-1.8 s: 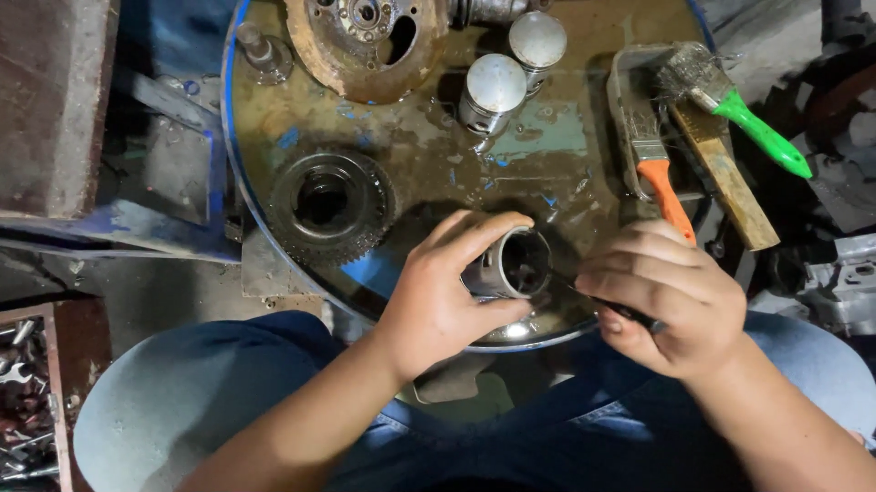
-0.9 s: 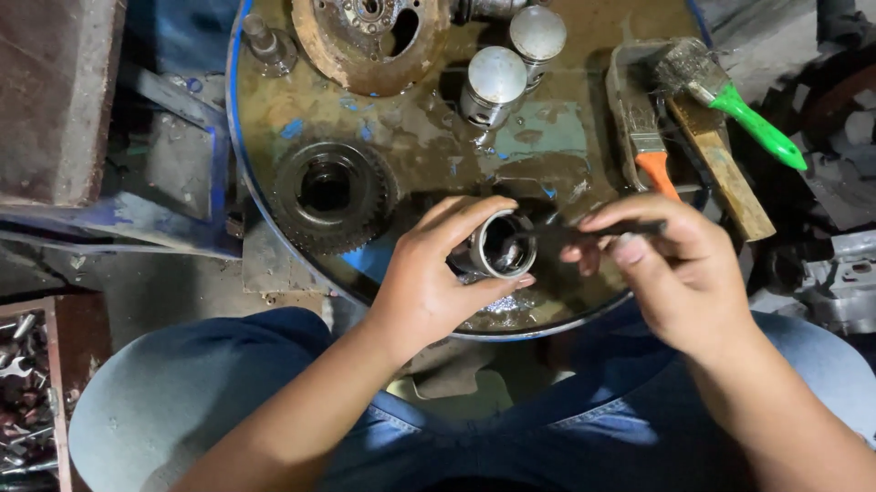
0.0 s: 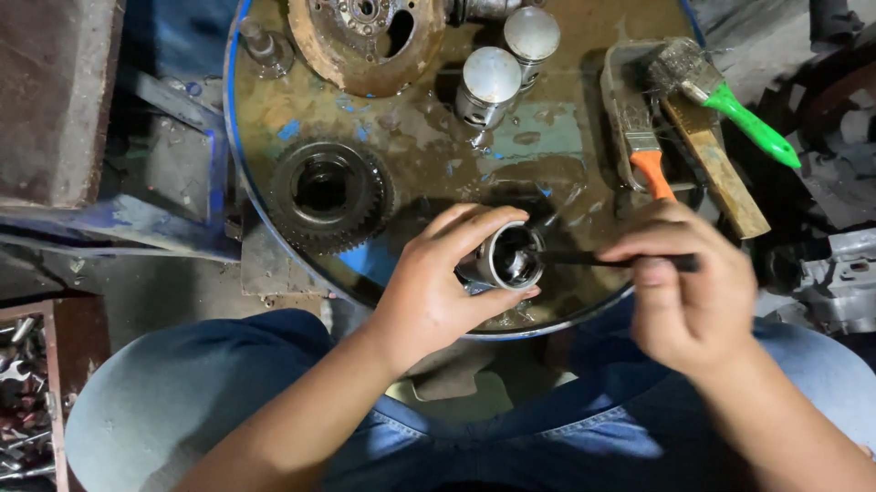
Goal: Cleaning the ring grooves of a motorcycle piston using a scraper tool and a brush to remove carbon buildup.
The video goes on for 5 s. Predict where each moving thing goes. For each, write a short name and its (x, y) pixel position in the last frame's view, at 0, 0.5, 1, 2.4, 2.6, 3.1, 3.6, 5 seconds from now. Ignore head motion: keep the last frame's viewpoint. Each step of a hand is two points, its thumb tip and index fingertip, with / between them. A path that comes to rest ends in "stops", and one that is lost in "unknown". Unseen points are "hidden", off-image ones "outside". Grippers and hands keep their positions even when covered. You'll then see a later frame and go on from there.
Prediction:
hollow aluminum piston: (504, 257) (504, 260) (515, 254) (574, 200) (603, 184) (545, 120) (529, 128) (537, 146)
thin black cleaning brush: (602, 260) (583, 282) (614, 245) (752, 191) (782, 169) (741, 72) (657, 98) (681, 98)
left hand: (531, 290)/(525, 217) (518, 295)/(524, 222) (532, 290)/(532, 205) (608, 255)/(609, 147) (632, 238)/(647, 145) (578, 169)/(587, 73) (544, 170)/(563, 78) (561, 183)/(561, 124)
right hand: (644, 265)/(606, 254) (607, 292)/(572, 273) (646, 233)/(609, 224) (823, 177)/(723, 154) outside/(780, 138) (839, 23)/(768, 30) (733, 70)/(693, 43) (714, 63)/(682, 78)

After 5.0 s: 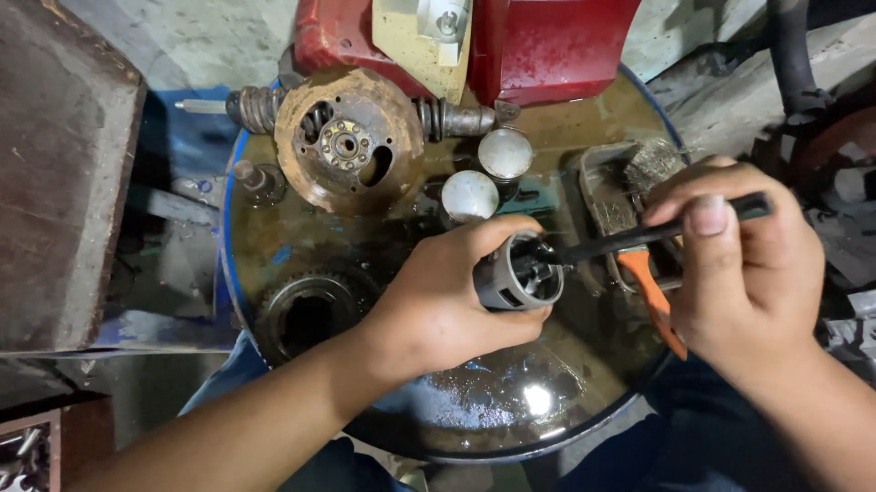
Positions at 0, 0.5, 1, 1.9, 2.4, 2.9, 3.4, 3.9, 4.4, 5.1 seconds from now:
hollow aluminum piston: (517, 272) (508, 256) (503, 247) (509, 231) (509, 227) (508, 235) (518, 243) (506, 246) (509, 251) (502, 251)
thin black cleaning brush: (652, 234) (608, 205) (580, 200) (590, 189) (605, 178) (620, 171) (642, 178) (585, 195) (579, 202) (622, 192)
left hand: (544, 313)/(541, 246) (536, 299)/(532, 238) (532, 279)/(522, 248) (540, 269)/(526, 239) (533, 269)/(520, 236) (538, 276)/(520, 240) (549, 285)/(537, 246) (538, 284)/(528, 254) (540, 289)/(524, 258) (529, 296)/(516, 269)
right hand: (678, 206)/(650, 213) (642, 178)/(613, 189) (615, 165)/(586, 183) (653, 149)/(619, 164) (657, 138)/(626, 154) (653, 139)/(629, 155) (677, 144)/(647, 163) (624, 164)/(597, 179) (612, 171)/(579, 193) (649, 162)/(611, 181)

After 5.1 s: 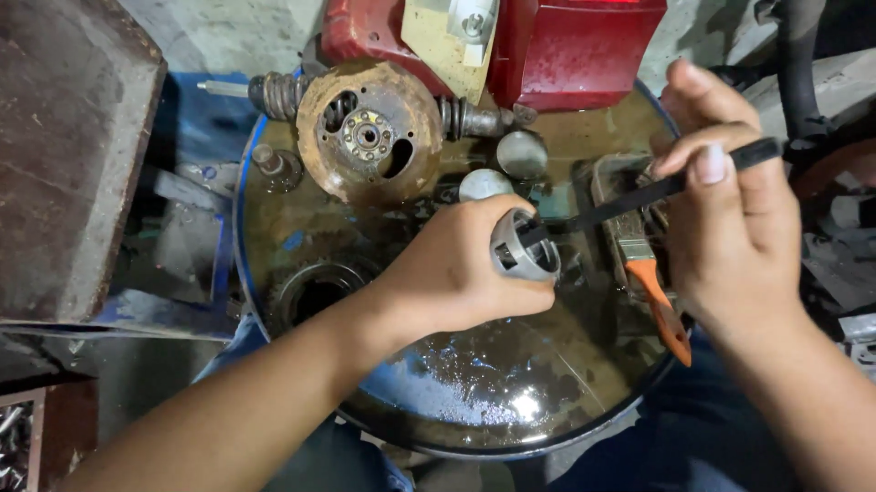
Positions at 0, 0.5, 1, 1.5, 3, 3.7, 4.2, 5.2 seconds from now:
hollow aluminum piston: (521, 247) (520, 257) (525, 266) (526, 261) (524, 252) (521, 250) stops
thin black cleaning brush: (649, 194) (624, 211) (596, 224) (669, 199) (602, 220) (593, 214) (635, 192) (593, 208)
left hand: (547, 293)/(534, 266) (546, 303)/(538, 277) (545, 312)/(540, 283) (550, 316)/(524, 212) (540, 282)/(530, 223) (548, 274)/(521, 225) (551, 267)/(516, 208) (552, 275)/(521, 210)
right hand: (679, 166)/(637, 183) (652, 187)/(622, 197) (626, 201)/(598, 212) (746, 168)/(702, 181) (638, 195)/(607, 164) (624, 191)/(602, 152) (677, 164)/(658, 125) (630, 184)/(605, 145)

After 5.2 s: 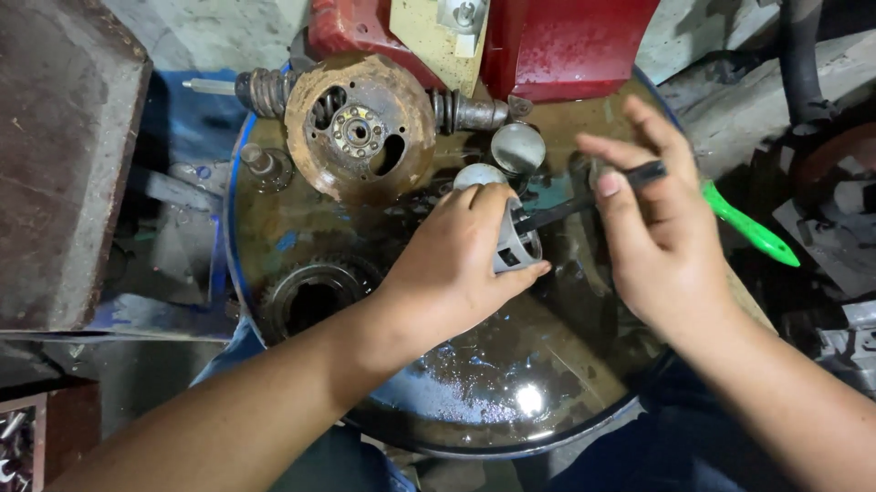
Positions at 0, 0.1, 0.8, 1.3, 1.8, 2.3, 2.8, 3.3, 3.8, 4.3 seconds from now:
hollow aluminum piston: (515, 238) (516, 236) (518, 237) (529, 234) (523, 241) (528, 245) (522, 241) (526, 238) (536, 231) (536, 229)
thin black cleaning brush: (586, 200) (600, 192) (585, 197) (615, 187) (646, 185) (630, 198) (600, 206) (610, 202) (667, 181) (676, 187)
left hand: (546, 269)/(513, 203) (546, 268)/(514, 200) (517, 268)/(521, 197) (526, 268)/(533, 191) (536, 275)/(516, 220) (538, 280)/(514, 235) (536, 271)/(522, 228) (538, 273)/(526, 211) (533, 268)/(534, 196) (540, 267)/(533, 193)
right hand: (622, 174)/(597, 135) (634, 166)/(611, 126) (617, 174)/(594, 139) (652, 162)/(639, 119) (699, 149)/(672, 105) (678, 166)/(651, 119) (638, 179)/(622, 120) (648, 179)/(627, 125) (720, 150)/(696, 96) (728, 159)/(706, 92)

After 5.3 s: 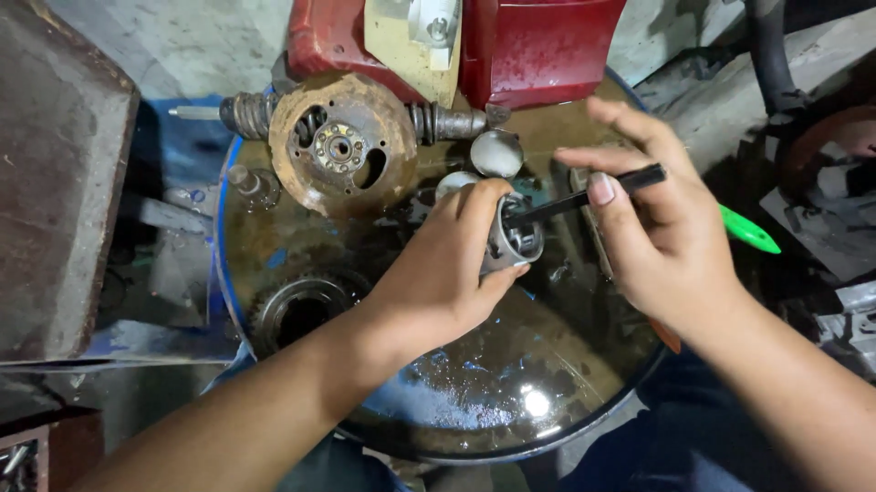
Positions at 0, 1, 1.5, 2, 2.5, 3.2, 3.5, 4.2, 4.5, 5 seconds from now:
hollow aluminum piston: (512, 234) (498, 248) (508, 254) (507, 260) (501, 247) (500, 237) (500, 234) (501, 236) (490, 229) (496, 230)
thin black cleaning brush: (580, 200) (601, 183) (631, 194) (581, 220) (602, 210) (582, 216) (613, 203) (613, 192) (584, 204) (621, 186)
left hand: (523, 264)/(512, 194) (522, 280)/(495, 221) (525, 293)/(506, 223) (523, 298)/(502, 250) (511, 284)/(496, 223) (515, 274)/(489, 221) (516, 271)/(489, 214) (521, 273)/(489, 229) (509, 269)/(489, 211) (510, 271)/(491, 201)
right hand: (602, 179)/(573, 152) (642, 156)/(603, 165) (671, 173)/(621, 174) (611, 197)/(581, 203) (637, 184)/(595, 196) (623, 186)/(591, 201) (633, 183)/(607, 189) (639, 165)/(613, 181) (611, 184)/(583, 192) (648, 161)/(615, 162)

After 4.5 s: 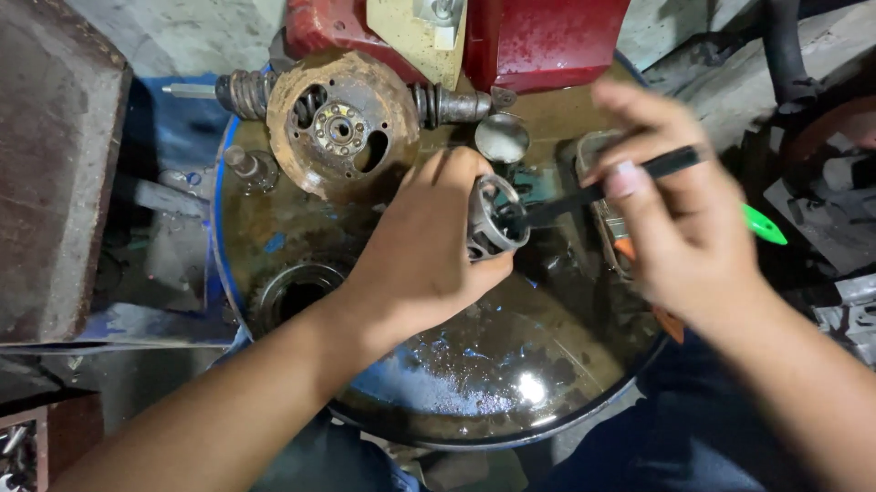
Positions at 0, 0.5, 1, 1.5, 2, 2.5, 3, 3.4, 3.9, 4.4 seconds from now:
hollow aluminum piston: (495, 217) (502, 219) (504, 212) (512, 218) (499, 200) (507, 201) (509, 212) (508, 207) (513, 210) (504, 224)
thin black cleaning brush: (594, 193) (633, 175) (641, 185) (591, 200) (576, 191) (612, 172) (615, 167) (615, 165) (587, 179) (564, 200)
left hand: (513, 258)/(495, 199) (515, 260)/(497, 189) (509, 242)/(492, 183) (501, 255)/(500, 184) (504, 245)/(487, 160) (495, 237)/(492, 157) (484, 238)/(492, 169) (490, 240)/(489, 171) (506, 250)/(495, 178) (516, 257)/(500, 196)
right hand: (622, 172)/(593, 181) (662, 149)/(627, 149) (680, 159)/(643, 141) (616, 176)/(586, 161) (599, 172)/(563, 172) (637, 151)/(602, 145) (646, 143)/(614, 140) (644, 141)/(612, 140) (616, 153)/(582, 158) (584, 178)/(559, 184)

